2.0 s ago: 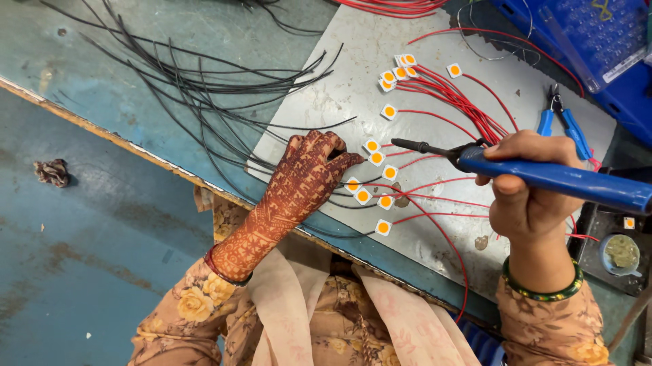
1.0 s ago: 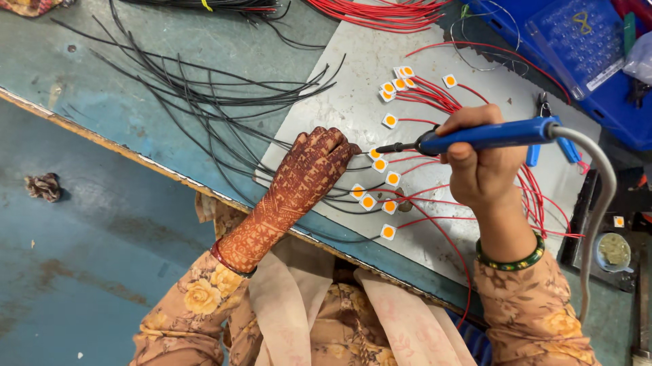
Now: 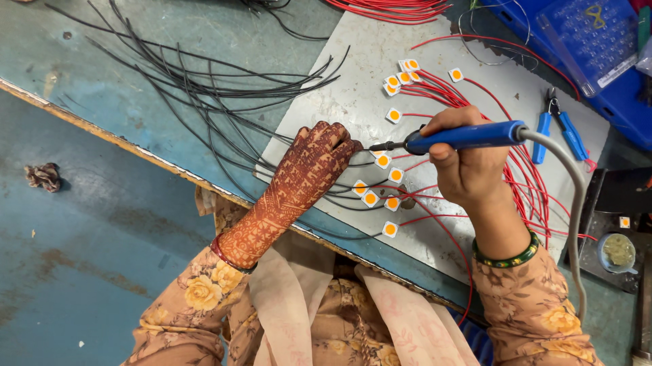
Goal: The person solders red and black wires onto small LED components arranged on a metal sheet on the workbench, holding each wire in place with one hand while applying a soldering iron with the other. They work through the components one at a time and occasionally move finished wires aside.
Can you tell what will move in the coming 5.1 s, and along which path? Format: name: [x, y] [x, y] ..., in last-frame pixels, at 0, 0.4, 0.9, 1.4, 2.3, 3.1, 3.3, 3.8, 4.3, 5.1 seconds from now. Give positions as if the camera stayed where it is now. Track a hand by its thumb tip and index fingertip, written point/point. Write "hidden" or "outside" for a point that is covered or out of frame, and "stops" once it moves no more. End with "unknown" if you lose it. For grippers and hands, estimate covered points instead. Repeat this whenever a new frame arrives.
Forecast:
blue soldering iron: [453, 138] [432, 156] [535, 144] [604, 145] [602, 137] [595, 155] [496, 148] [468, 145] [463, 147] [450, 152]
thin black wire: [277, 135] [277, 136] [275, 135] [289, 142] [279, 149] [279, 149] hidden hidden hidden hidden
thin black wire: hidden hidden hidden hidden hidden [239, 95] [265, 137] [275, 148] [280, 150] [283, 152]
left hand: [343, 163]/[357, 146] [344, 162]/[356, 147] [344, 160]/[356, 146] [381, 163]/[389, 139] [400, 119]/[405, 105] [315, 105]/[319, 94] [342, 156]/[346, 145] [346, 169]/[347, 158] [349, 174]/[357, 153] [351, 174]/[359, 157]
right hand: [429, 145]/[433, 129] [398, 162]/[415, 145] [515, 166]/[517, 121] outside/[625, 149] outside/[619, 155] outside/[621, 149] [482, 162]/[476, 129] [446, 151]/[446, 132] [439, 157]/[441, 133] [423, 163]/[432, 142]

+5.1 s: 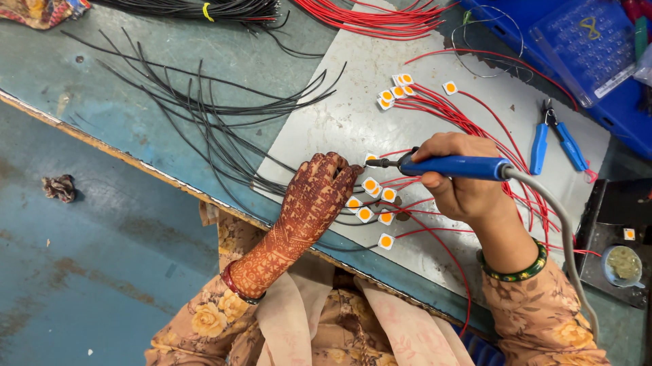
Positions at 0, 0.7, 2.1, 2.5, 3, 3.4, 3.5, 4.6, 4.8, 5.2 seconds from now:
blue soldering iron: [443, 166] [442, 166] [442, 167] [420, 191] [525, 161] [645, 129] outside outside outside [651, 112]
bunch of LEDs with red wires: [397, 91] [397, 91] [397, 91] [397, 91] [397, 91] [397, 91] [404, 87] [378, 126] [371, 124] [378, 103]
left hand: [350, 185]/[358, 169] [348, 182]/[357, 168] [346, 182]/[356, 167] [346, 181]/[357, 166] [348, 180]/[358, 166] [388, 149]/[391, 129] [399, 134]/[404, 116] [376, 130]/[379, 123] [363, 112]/[374, 106] [351, 166]/[354, 135]
right hand: [416, 176]/[426, 156] [413, 179]/[423, 153] [413, 179]/[424, 156] [387, 201]/[404, 176] [500, 179]/[512, 136] outside/[651, 142] outside outside/[651, 178] outside/[645, 168] outside/[643, 154]

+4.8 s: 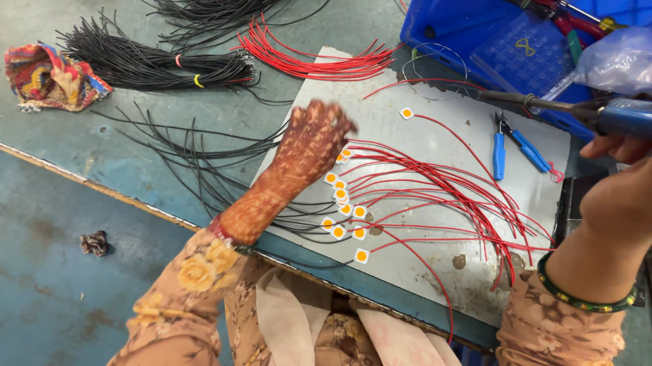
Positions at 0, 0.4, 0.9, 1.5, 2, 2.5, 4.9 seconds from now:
blue soldering iron: [611, 115] [601, 109] [596, 108] [584, 103] [586, 103] [590, 101] outside
bunch of LEDs with red and black wires: [348, 230] [348, 230] [348, 230] [348, 237] [347, 238] [346, 202] outside
bunch of LEDs with red wires: [344, 153] [349, 134] stops
left hand: [339, 143]/[349, 137] [332, 191]/[331, 164] [325, 274]/[318, 205] [304, 279]/[313, 228] [299, 249]/[300, 243] [301, 212]/[302, 194] outside
right hand: outside/[613, 162] outside/[608, 148] [647, 138]/[601, 154] [644, 145]/[600, 160] [643, 143]/[600, 158] [644, 136]/[599, 154] outside/[635, 165]

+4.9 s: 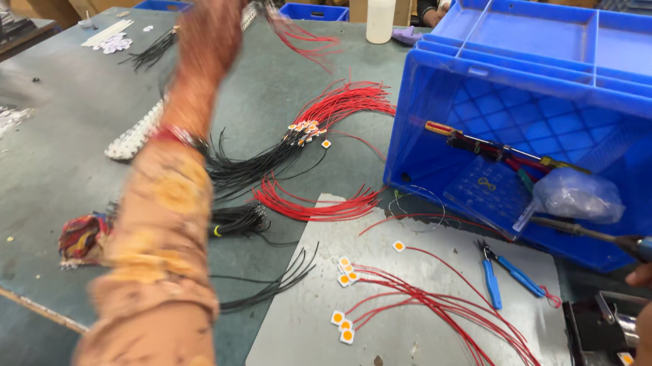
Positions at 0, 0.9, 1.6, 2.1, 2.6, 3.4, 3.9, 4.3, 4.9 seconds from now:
blue soldering iron: [627, 243] [636, 251] [634, 262] [629, 270] [544, 267] [439, 283] [492, 294] [501, 301] [480, 305]
square LED with red wire: [347, 337] [347, 337] [347, 337] [347, 337] [347, 337] [347, 337] [349, 336] [356, 351] [358, 354]
thin black wire: hidden hidden hidden hidden [227, 301] [237, 328] [248, 347] [254, 351] outside
left hand: [246, 7]/outside [275, 227]/[273, 205] [349, 316]/[348, 297] [320, 294]/[320, 280] [294, 279]/[290, 270] [315, 318]/[316, 307] [347, 345]/[339, 320] [346, 352]/[346, 331] [338, 350]/[345, 331]
right hand: outside/[628, 284] outside/[651, 288] outside/[648, 262] outside/[632, 263] [544, 278]/[531, 255] [431, 289]/[425, 272] [494, 314]/[478, 274] [505, 326]/[486, 279] [487, 330]/[464, 287]

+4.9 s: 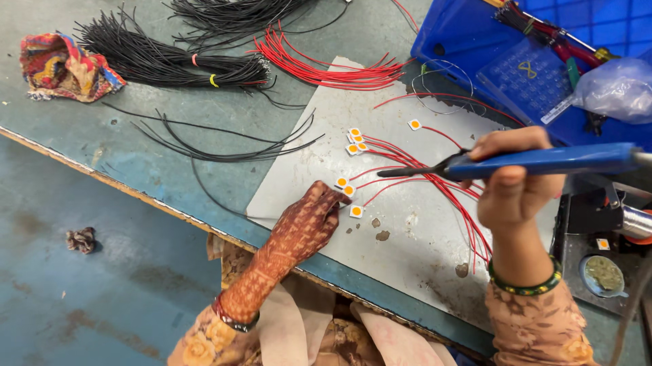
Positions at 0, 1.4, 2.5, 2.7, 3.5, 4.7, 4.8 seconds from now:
blue soldering iron: [504, 165] [430, 212] [425, 228] [425, 229] [457, 220] [501, 192] [487, 186]
thin black wire: [250, 218] [252, 228] [253, 230] [253, 230] [250, 228] [257, 232] [257, 232]
left hand: [335, 213]/[344, 197] [343, 236]/[350, 217] [344, 237]/[350, 218] [344, 239]/[350, 219] [344, 236]/[350, 221] [301, 140]/[298, 138] [300, 146]/[295, 140]
right hand: [510, 182]/[486, 153] [422, 230]/[417, 201] [411, 244]/[408, 213] [409, 244]/[406, 214] [454, 246]/[455, 199] [531, 219]/[526, 180] [514, 207]/[504, 173]

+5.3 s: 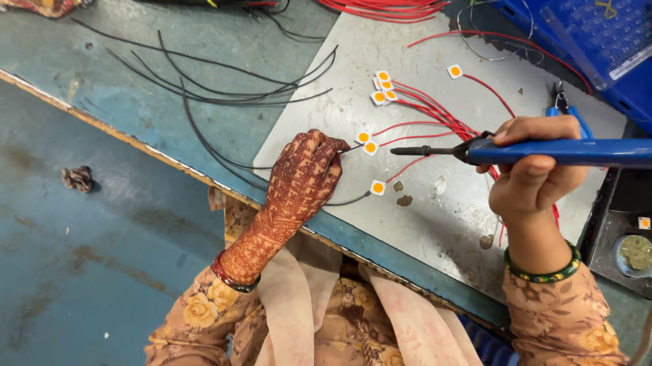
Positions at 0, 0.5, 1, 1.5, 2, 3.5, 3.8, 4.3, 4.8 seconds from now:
blue soldering iron: [525, 153] [522, 160] [519, 143] [491, 138] [461, 147] [460, 148] [452, 152] [433, 167] [554, 138]
square LED with red wire: [364, 137] [364, 137] [366, 136] [372, 112] stops
thin black wire: [250, 167] [251, 163] [248, 143] [250, 148] [258, 150] stops
left hand: [337, 162]/[344, 147] [342, 164]/[352, 145] [354, 137]/[358, 128] [353, 148]/[358, 138] [353, 158]/[360, 147] [351, 163]/[362, 149] [350, 161]/[362, 148] [351, 164]/[363, 149] [359, 162]/[362, 146]
right hand: [541, 172]/[522, 132] [529, 184]/[527, 137] [537, 170]/[532, 118] [493, 160]/[482, 120] [442, 155]/[443, 131] [439, 158]/[440, 133] [432, 161]/[434, 137] [402, 173]/[415, 150] [602, 160]/[583, 121]

